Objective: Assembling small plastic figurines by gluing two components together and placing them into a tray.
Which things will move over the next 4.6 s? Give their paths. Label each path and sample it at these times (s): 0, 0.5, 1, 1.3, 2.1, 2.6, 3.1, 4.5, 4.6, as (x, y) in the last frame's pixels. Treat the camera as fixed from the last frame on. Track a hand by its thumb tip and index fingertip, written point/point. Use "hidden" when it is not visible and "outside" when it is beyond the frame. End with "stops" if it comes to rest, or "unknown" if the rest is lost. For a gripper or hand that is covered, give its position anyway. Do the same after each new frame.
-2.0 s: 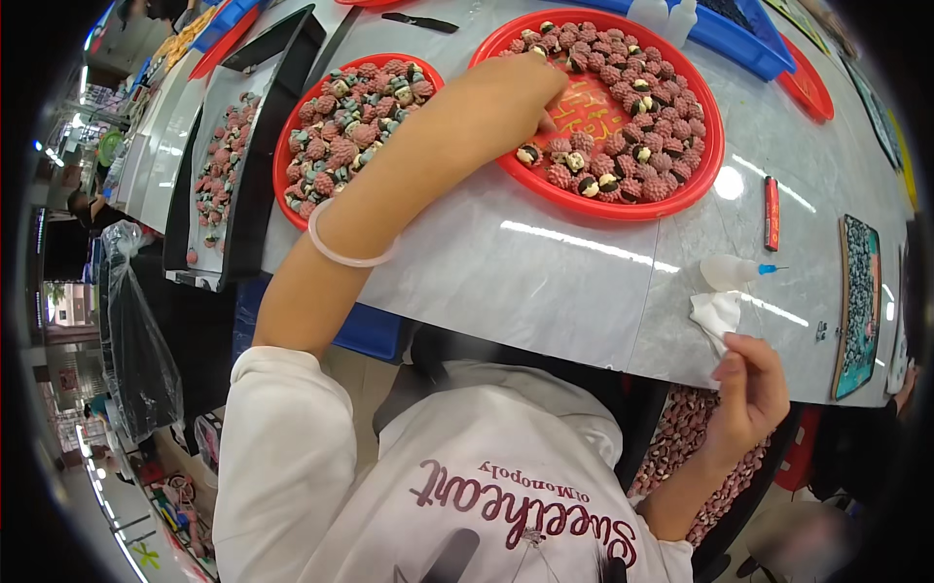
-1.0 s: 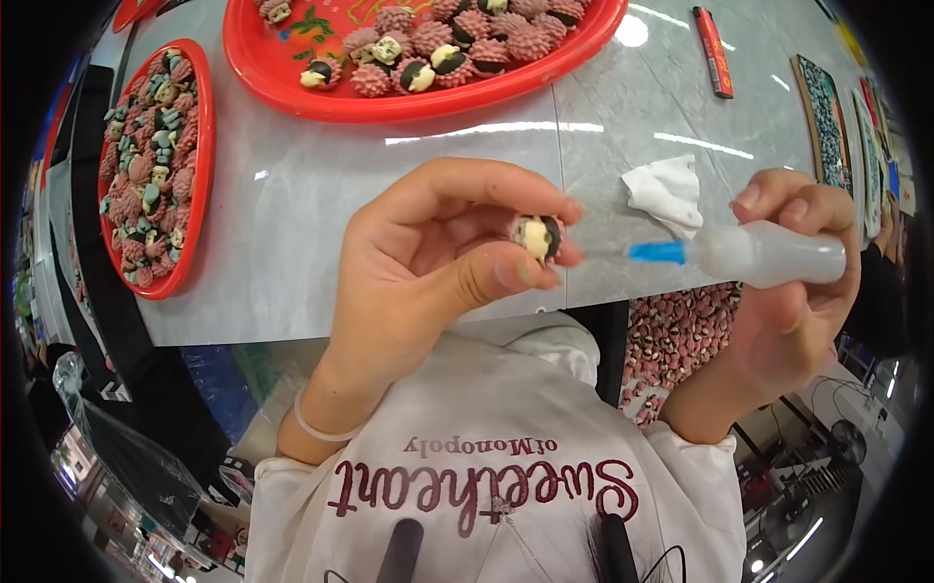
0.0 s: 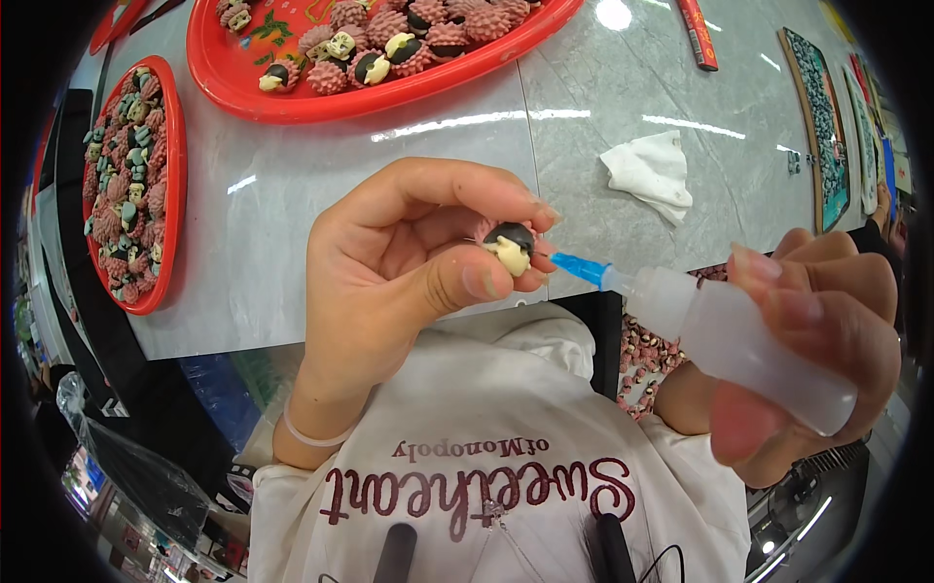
glue bottle with blue needle tip: (737, 344) (753, 142) (647, 103) (647, 103) (647, 103) (647, 103) (647, 103) (753, 267) (757, 287)
pink-capped figurine head: (506, 246) (515, 245) (485, 246) (508, 252) (542, 351) (553, 352) (129, 173) hidden hidden
blue-gray figurine body: hidden hidden hidden hidden (629, 353) (586, 353) (121, 201) hidden hidden
left hand: (515, 279)/(502, 193) (512, 277)/(504, 198) (475, 271)/(459, 200) (492, 272)/(484, 193) (510, 405)/(532, 294) (548, 420)/(516, 304) (116, 191)/(115, 133) (539, 278)/(525, 196) (539, 278)/(526, 196)
right hand: (712, 433)/(798, 257) (774, 189)/(779, 129) (802, 149)/(811, 139) (838, 180)/(845, 163) (602, 396)/(672, 332) (569, 364)/(639, 360) (748, 273)/(759, 190) (794, 323)/(776, 187) (782, 340)/(782, 197)

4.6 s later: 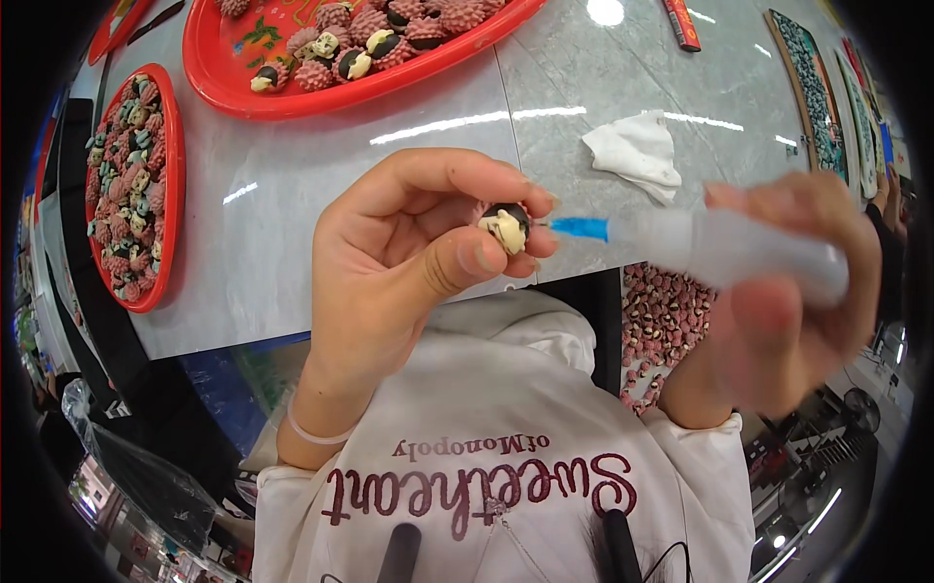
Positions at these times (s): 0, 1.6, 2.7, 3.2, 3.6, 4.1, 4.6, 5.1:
glue bottle with blue needle tip: (741, 251) (623, 64) stops
pink-capped figurine head: (504, 227) (519, 238) (542, 308) (521, 291) (524, 304) (529, 306) (514, 297) (475, 270)
blue-gray figurine body: hidden (796, 197) (597, 325) (546, 310) (549, 333) (543, 329) (615, 318) (545, 185)
left hand: (502, 244)/(499, 175) (481, 248)/(491, 185) (538, 377)/(502, 268) (537, 360)/(493, 259) (547, 364)/(497, 268) (546, 365)/(500, 282) (522, 352)/(474, 251) (466, 309)/(443, 220)
right hand: (772, 303)/(764, 162) (794, 210)/(788, 165) (587, 307)/(632, 308) (539, 329)/(591, 290) (553, 344)/(610, 281) (572, 308)/(599, 285) (648, 315)/(661, 240) (574, 189)/(577, 166)

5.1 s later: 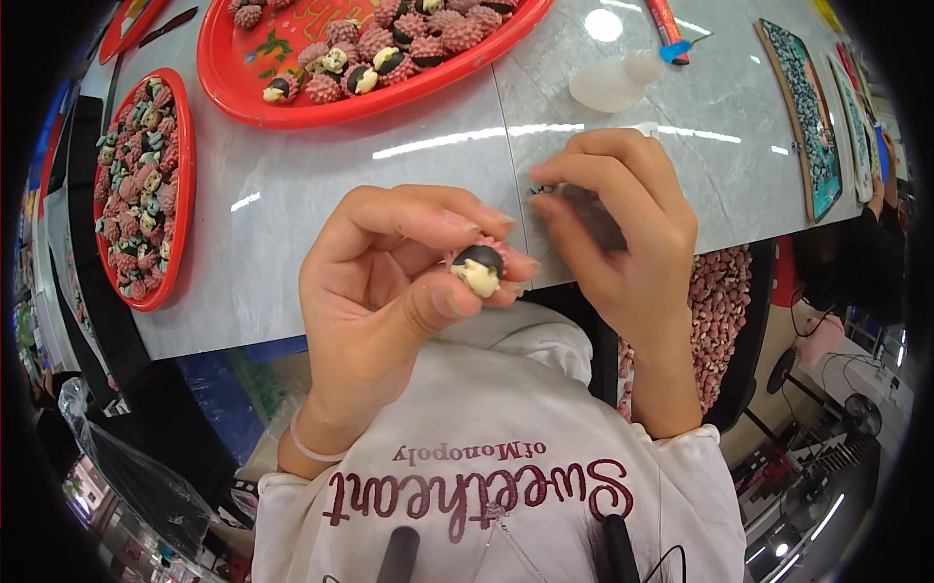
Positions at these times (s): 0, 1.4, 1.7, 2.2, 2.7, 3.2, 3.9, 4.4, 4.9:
glue bottle with blue needle tip: (614, 82) (715, 304) (704, 361) (784, 173) (703, 104) (709, 109) stops
pink-capped figurine head: (477, 268) (479, 276) (481, 279) (473, 289) (462, 291) (437, 289) (490, 309) (490, 318) (468, 273)
blue-gray figurine body: (541, 189) (545, 183) (545, 183) (545, 183) (545, 183) (541, 182) (518, 324) (491, 330) (448, 289)
left hand: (469, 301)/(447, 223) (465, 302)/(465, 220) (474, 306)/(461, 225) (445, 319)/(452, 246) (433, 332)/(444, 250) (406, 329)/(420, 249) (485, 341)/(457, 253) (482, 372)/(458, 294) (499, 311)/(474, 220)
right hand: (570, 198)/(573, 176) (743, 387)/(778, 226) (677, 443)/(770, 266) (789, 204)/(793, 153) (706, 122)/(752, 98) (584, 185)/(574, 159) (548, 350)/(583, 295) (533, 318)/(550, 325) (495, 347)/(510, 291)

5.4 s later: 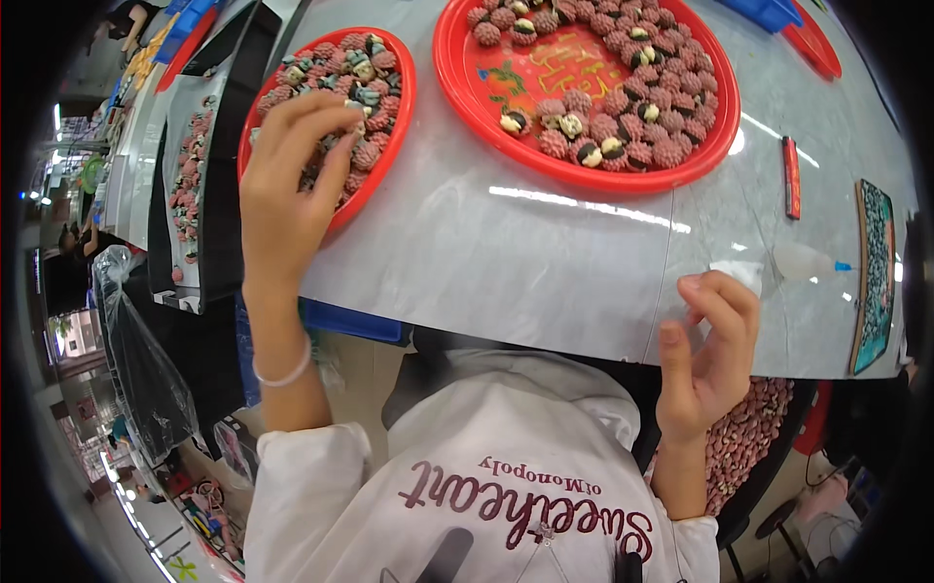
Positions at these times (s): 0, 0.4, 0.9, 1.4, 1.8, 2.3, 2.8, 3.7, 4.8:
red lighter: (791, 176) (791, 176) (794, 175) (802, 189) (819, 194) (825, 196) (827, 196) (825, 196) (834, 200)
left hand: (343, 139)/(341, 105) (289, 114)/(292, 94) (299, 128)/(298, 106) (289, 104)/(286, 85) (331, 93)/(329, 63) (330, 92)/(335, 64) (270, 65)/(279, 54) (330, 110)/(318, 83) (261, 104)/(262, 104)
right hand: (665, 325)/(690, 291) (746, 321)/(768, 298) (805, 205)/(804, 171) (806, 204)/(812, 179) (823, 209)/(821, 181) (829, 213)/(828, 185) (830, 212)/(830, 183) (830, 213)/(829, 185) (835, 214)/(835, 189)

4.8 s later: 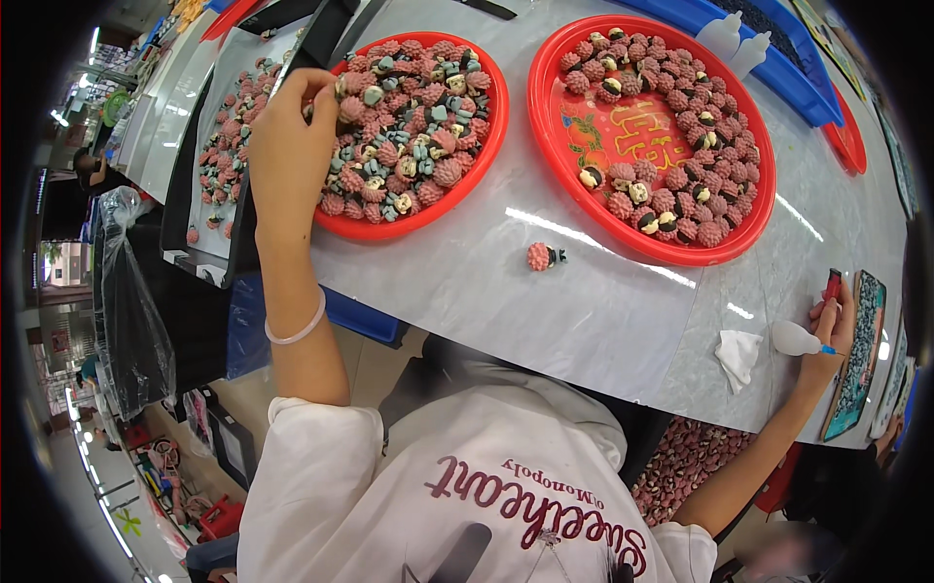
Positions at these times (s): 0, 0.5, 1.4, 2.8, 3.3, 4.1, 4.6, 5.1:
red lighter: (832, 287) (834, 290) (828, 398) (842, 369) (838, 359) (839, 345) (814, 353) (814, 353)
left hand: (338, 86)/(335, 85) (359, 107)/(362, 96) (538, 263)/(563, 246) (563, 293)/(580, 290) (564, 298)/(583, 293) (561, 297)/(581, 293) (624, 420)/(650, 412) (605, 367)/(638, 372)
right hand: (830, 299)/(834, 277) (835, 298)/(840, 276) (856, 375)/(834, 379) (865, 350)/(836, 357) (856, 345)/(836, 353) (854, 338)/(827, 343) (744, 439)/(750, 406) (882, 405)/(881, 384)

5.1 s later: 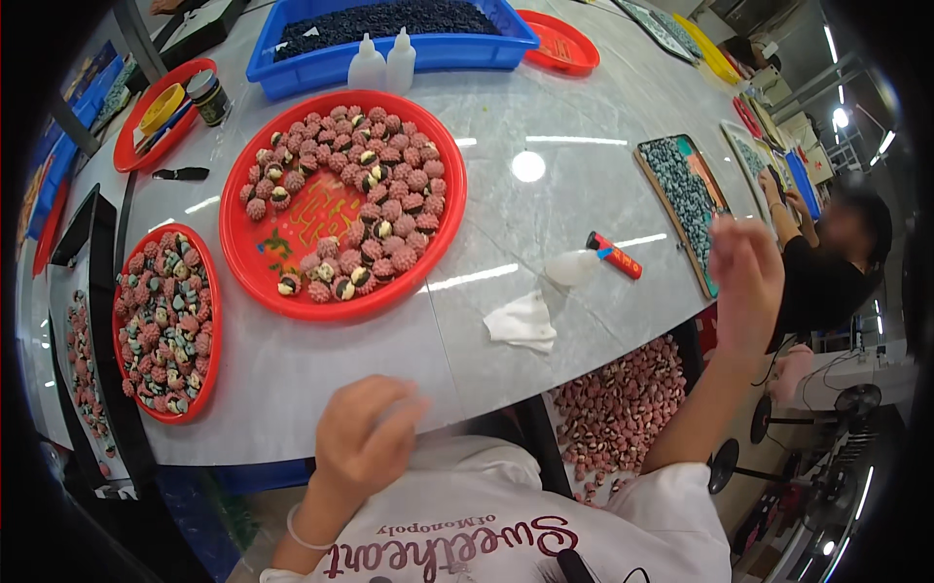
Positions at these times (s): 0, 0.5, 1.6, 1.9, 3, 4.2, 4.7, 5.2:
glue bottle with blue needle tip: (571, 267) (571, 267) (571, 267) (571, 267) (592, 278) (564, 330) (540, 361) (572, 352)
left hand: (404, 417)/(421, 408) (420, 428)/(431, 412) (420, 418)/(433, 408) (427, 418)/(437, 407) (322, 252)/(332, 229) (417, 395)/(423, 356) stops
right hand: (732, 239)/(717, 223) (578, 51)/(578, 46) (525, 76)/(506, 37) (573, 108)/(557, 67) (603, 275)/(586, 254) (599, 328)/(568, 288) (550, 390)/(567, 310) (588, 375)/(595, 303)

